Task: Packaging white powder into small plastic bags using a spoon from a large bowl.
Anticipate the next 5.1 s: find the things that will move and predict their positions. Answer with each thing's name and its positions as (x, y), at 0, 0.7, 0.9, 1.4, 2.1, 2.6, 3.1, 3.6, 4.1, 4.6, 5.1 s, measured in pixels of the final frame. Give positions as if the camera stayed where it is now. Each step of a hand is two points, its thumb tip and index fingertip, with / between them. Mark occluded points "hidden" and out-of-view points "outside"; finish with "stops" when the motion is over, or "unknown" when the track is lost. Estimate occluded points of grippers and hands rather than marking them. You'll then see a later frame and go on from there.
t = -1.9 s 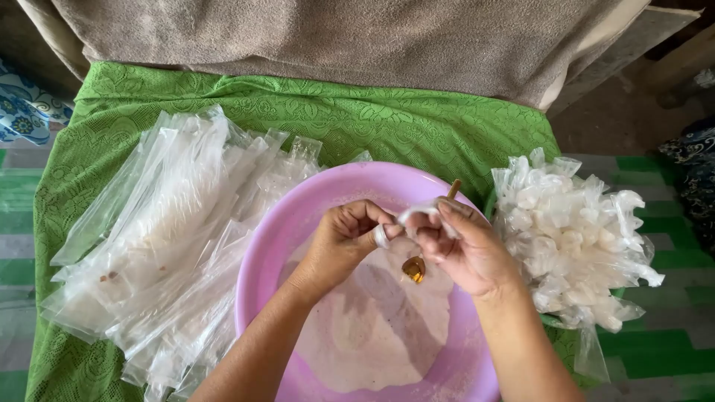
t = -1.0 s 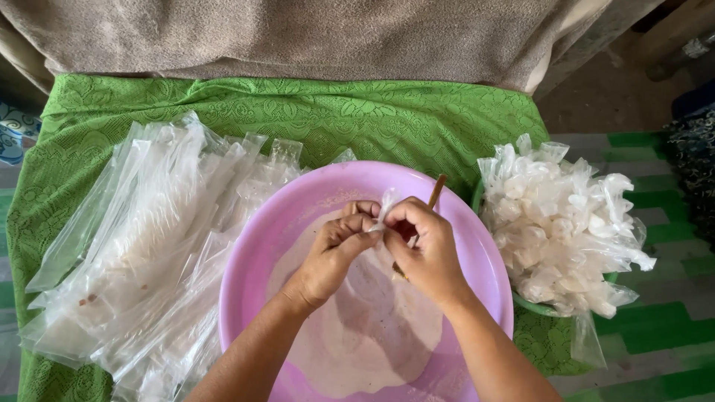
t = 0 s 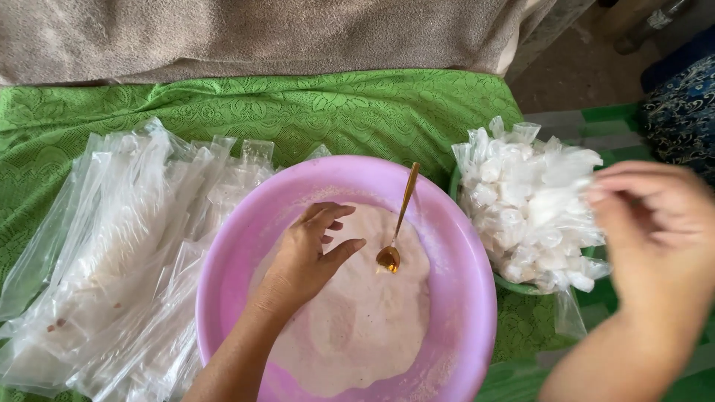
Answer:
long gold spoon: (401, 220) (401, 220) (401, 220) (389, 229) (377, 245) (380, 242) (382, 231) (381, 223) (361, 252) (383, 239) (483, 184)
small clear plastic bag: hidden hidden hidden hidden hidden hidden (189, 165) (352, 208) (289, 165) (324, 210) (336, 223)
left hand: (360, 244)/(353, 213) (355, 242)/(346, 211) (355, 243)/(345, 212) (354, 254)/(352, 227) (220, 195)/(218, 192) (207, 211)/(213, 182) (178, 148)/(182, 145) (385, 322)/(383, 292) (257, 137)/(260, 142) (339, 200)/(329, 179) (352, 213)/(348, 189)
right hand: (588, 189)/(599, 181) (587, 173)/(589, 151) (595, 177)/(572, 152) (381, 201)/(374, 184) (362, 219)/(361, 234) (365, 212)/(363, 229) (382, 202)/(369, 214) (357, 229)/(360, 231) (375, 232)/(370, 227) (384, 203)/(378, 215) (534, 136)/(516, 144)

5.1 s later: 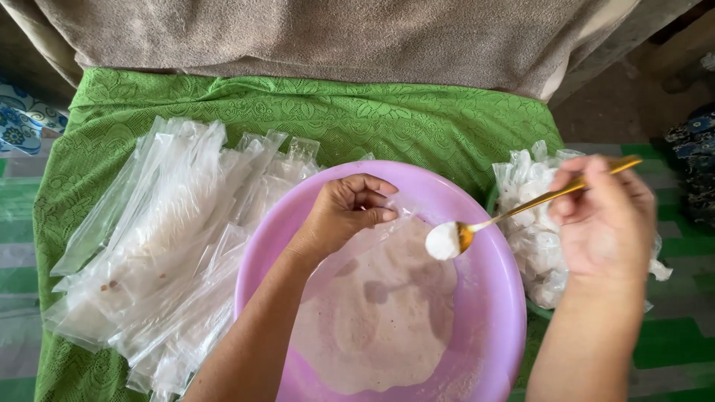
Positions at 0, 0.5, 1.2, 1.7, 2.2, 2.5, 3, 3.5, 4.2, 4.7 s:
long gold spoon: (531, 204) (568, 163) (558, 163) (541, 167) (523, 223) (484, 203) (429, 221) stops
small clear plastic bag: (378, 226) (391, 248) (391, 253) (393, 255) (397, 249) (390, 214) (384, 216) (405, 216) (458, 194) (425, 212)
left hand: (395, 217)/(393, 194) (413, 235)/(422, 211) (415, 234)/(423, 216) (419, 239)/(429, 223) (421, 238)/(432, 226) (401, 208)/(404, 193) (399, 202)/(397, 196) (418, 250)/(415, 233) (421, 243)/(416, 251) (404, 226)/(392, 236)
right hand: (591, 163)/(571, 169) (637, 115)/(611, 126) (621, 114)/(596, 126) (605, 123)/(575, 133) (566, 222)/(538, 202) (507, 180)/(493, 180) (433, 211)/(438, 177) (441, 203)/(443, 207) (433, 183)/(429, 218) (503, 165)/(489, 192)

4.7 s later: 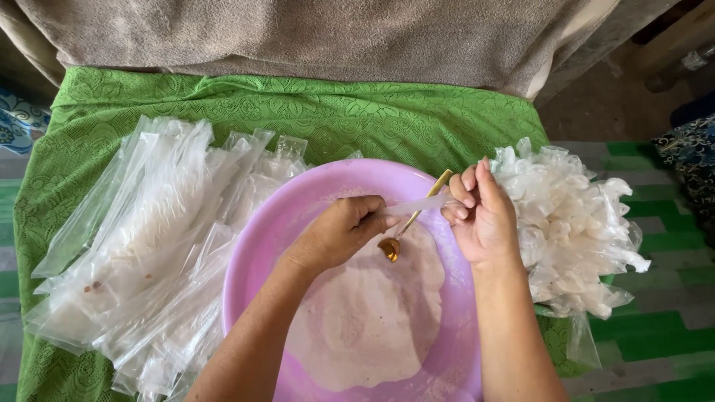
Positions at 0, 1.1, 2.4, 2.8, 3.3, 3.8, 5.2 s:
small clear plastic bag: (411, 207) (392, 206) (391, 204) (510, 199) hidden hidden hidden
left hand: (390, 221)/(379, 231) (396, 204)/(397, 192) (397, 191)/(405, 205) (401, 206)/(403, 193) (401, 209)/(402, 198) (401, 210)/(401, 200) (370, 203)/(360, 192)
right hand: (486, 160)/(473, 186) (437, 190)/(429, 196) (397, 206)/(404, 181) (529, 207)/(535, 200) (612, 208)/(613, 183) (605, 199)/(605, 183) (447, 185)/(434, 193)

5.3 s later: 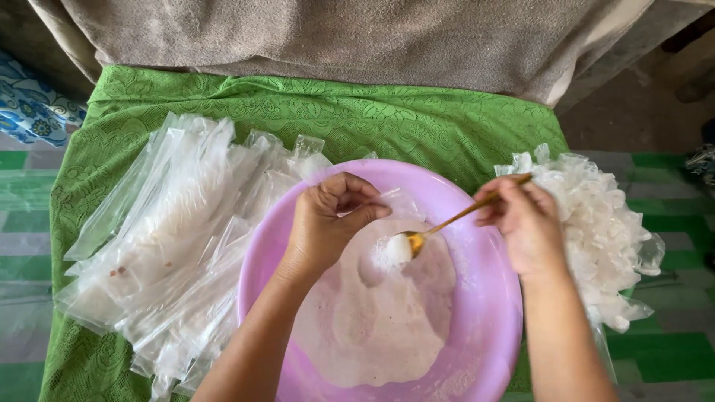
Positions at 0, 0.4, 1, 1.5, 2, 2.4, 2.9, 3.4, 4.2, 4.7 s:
long gold spoon: (460, 214) (581, 175) (579, 166) (572, 164) (535, 192) (453, 207) (484, 193) (546, 150) (432, 230) (432, 230)
small clear plastic bag: (380, 202) (391, 212) (392, 222) (397, 220) (398, 220) (386, 207) (394, 213) (400, 210) (395, 214) (418, 226)
left hand: (391, 213)/(378, 194) (390, 225)/(390, 198) (400, 236)/(392, 204) (404, 238)/(399, 210) (400, 230)/(401, 203) (388, 213)/(384, 189) (392, 222)/(392, 195) (395, 225)/(395, 196) (395, 222)/(397, 195) (390, 225)/(381, 239)
right hand: (504, 181)/(489, 188) (660, 141)/(637, 148) (663, 125)/(637, 134) (647, 122)/(619, 136) (591, 183)/(544, 181) (478, 178)/(466, 187) (521, 170)/(508, 173) (621, 117)/(591, 125) (433, 230)/(420, 201) (467, 201)/(465, 201)

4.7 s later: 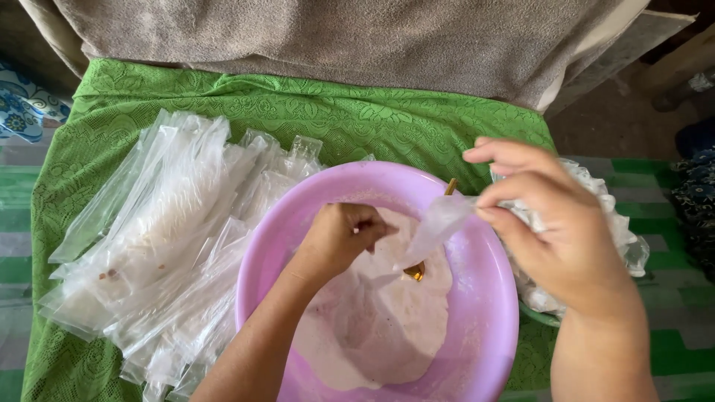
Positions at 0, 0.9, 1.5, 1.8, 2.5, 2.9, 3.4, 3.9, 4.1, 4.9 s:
small clear plastic bag: (430, 232) (425, 230) (430, 200) (422, 211) (386, 226) (417, 212) (399, 181) (397, 204) (398, 201) (396, 212)
left hand: (393, 229)/(384, 242) (405, 302)/(404, 217) (406, 243)/(389, 248) (388, 227)/(373, 232) (399, 221)/(396, 221) (400, 218)/(407, 209) (381, 199)/(389, 193) (383, 207)/(387, 201) (387, 207)/(389, 205) (389, 200)/(395, 205)
right hand: (481, 209)/(477, 208) (482, 224)/(481, 220) (406, 198)/(403, 225) (475, 168)/(456, 201) (399, 229)/(401, 230) (432, 199)/(427, 194) (429, 194)/(452, 151) (391, 216)/(398, 212) (400, 213)/(403, 219) (413, 203)/(412, 208)

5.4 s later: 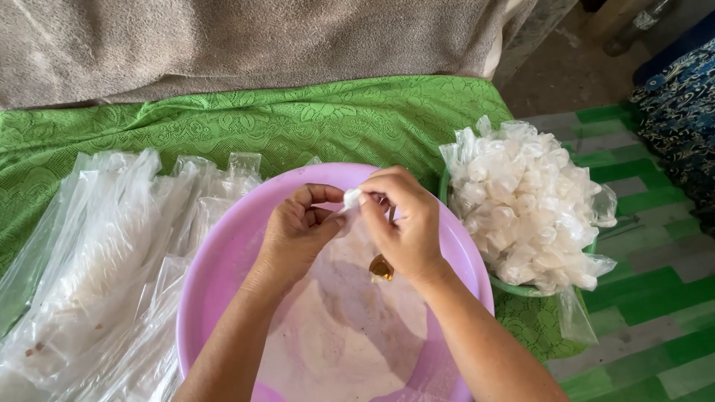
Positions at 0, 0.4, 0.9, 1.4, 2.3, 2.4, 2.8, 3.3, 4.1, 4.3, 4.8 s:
long gold spoon: (390, 229) (390, 229) (390, 229) (369, 241) (339, 224) (340, 224) (352, 217) (372, 206) (436, 169) stops
small clear plastic bag: (350, 203) (611, 152) hidden hidden hidden hidden hidden hidden hidden hidden hidden
small clear plastic bag: hidden hidden hidden hidden (239, 168) (228, 151) (9, 108) (328, 233) (312, 241) stops
left hand: (345, 223)/(341, 198) (355, 223)/(336, 183) (359, 254)/(355, 222) (331, 227)/(330, 206) (234, 155)/(229, 154) (223, 136)/(223, 136) outside (318, 250)/(325, 224) (319, 238)/(320, 206) (320, 241)/(318, 208) (324, 245)/(323, 209)
right hand: (365, 190)/(359, 194) (679, 155)/(682, 146) (564, 168)/(562, 120) (354, 218)/(341, 215) (340, 193)/(331, 206) (342, 193)/(333, 206) (367, 174)/(357, 194) (385, 165)/(374, 181) (486, 129)/(464, 145) stops

